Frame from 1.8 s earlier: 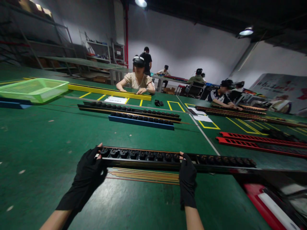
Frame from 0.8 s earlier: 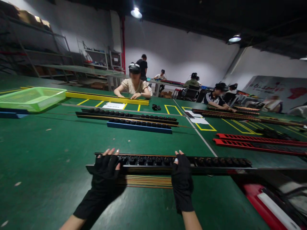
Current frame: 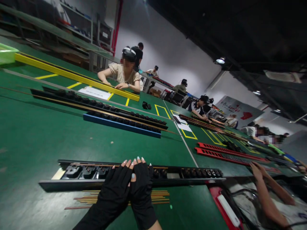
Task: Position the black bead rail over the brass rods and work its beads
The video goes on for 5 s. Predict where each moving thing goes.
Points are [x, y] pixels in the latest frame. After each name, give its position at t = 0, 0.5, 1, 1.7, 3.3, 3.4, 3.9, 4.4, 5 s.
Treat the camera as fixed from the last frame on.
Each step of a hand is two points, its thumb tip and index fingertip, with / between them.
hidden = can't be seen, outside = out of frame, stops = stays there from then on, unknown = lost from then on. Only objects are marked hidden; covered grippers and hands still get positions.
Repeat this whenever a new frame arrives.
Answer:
left hand: [129, 179]/[135, 165] [130, 179]/[135, 166] [128, 161]/[126, 163] [126, 160]/[122, 164] stops
right hand: [137, 174]/[134, 162] [138, 173]/[135, 164] [138, 173]/[135, 161] [128, 177]/[132, 160] [134, 177]/[136, 162] [136, 176]/[139, 161] [141, 175]/[143, 161] [149, 173]/[149, 160] [160, 169]/[160, 160]

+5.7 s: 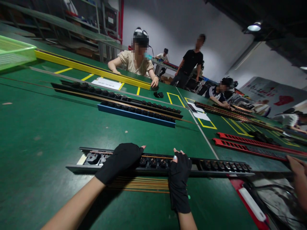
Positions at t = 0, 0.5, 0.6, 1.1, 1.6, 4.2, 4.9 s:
right hand: [175, 160]/[175, 151] [167, 162]/[169, 150] [167, 162]/[168, 150] [165, 164]/[167, 151] [162, 164]/[165, 150] [143, 168]/[148, 152] [154, 164]/[159, 151]

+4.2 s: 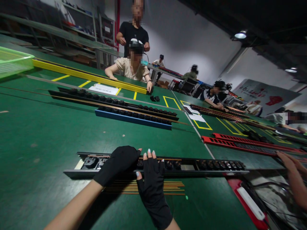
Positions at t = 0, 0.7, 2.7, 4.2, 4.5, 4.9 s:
right hand: [141, 170]/[144, 154] [151, 166]/[156, 153] [154, 165]/[156, 153] unknown

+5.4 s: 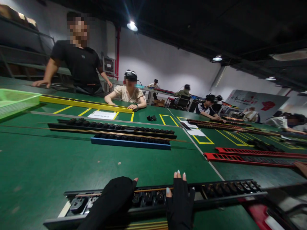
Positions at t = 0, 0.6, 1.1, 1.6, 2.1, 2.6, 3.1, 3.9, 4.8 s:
left hand: [127, 188]/[135, 181] [125, 187]/[136, 180] [127, 187]/[135, 180] [131, 187]/[134, 182] [129, 186]/[135, 180] [129, 187]/[135, 182] [129, 189]/[135, 184] [142, 198]/[146, 185] [141, 196]/[146, 184]
right hand: [167, 186]/[172, 174] [163, 189]/[167, 174] [160, 191]/[166, 179] [160, 190]/[164, 176] [150, 197]/[155, 180] [146, 198]/[151, 178] [143, 201]/[145, 180] [140, 202]/[145, 185] [140, 200]/[145, 186]

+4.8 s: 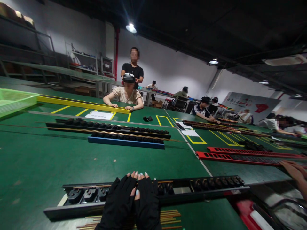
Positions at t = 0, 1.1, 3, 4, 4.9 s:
left hand: [133, 190]/[138, 179] [120, 192]/[128, 180] [96, 191]/[102, 176] [88, 189]/[93, 177] [94, 191]/[101, 178]
right hand: [132, 193]/[137, 181] [132, 195]/[136, 181] [137, 192]/[138, 178] [141, 194]/[139, 177] [140, 193]/[140, 178]

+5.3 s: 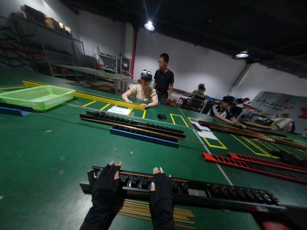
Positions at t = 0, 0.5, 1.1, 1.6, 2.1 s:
left hand: [117, 174]/[121, 164] [121, 176]/[127, 164] [128, 181]/[134, 167] [136, 180]/[144, 168] [144, 180]/[146, 167]
right hand: [155, 185]/[156, 170] [154, 184]/[154, 170] [151, 180]/[151, 165] [152, 180]/[152, 164] [153, 180]/[154, 164]

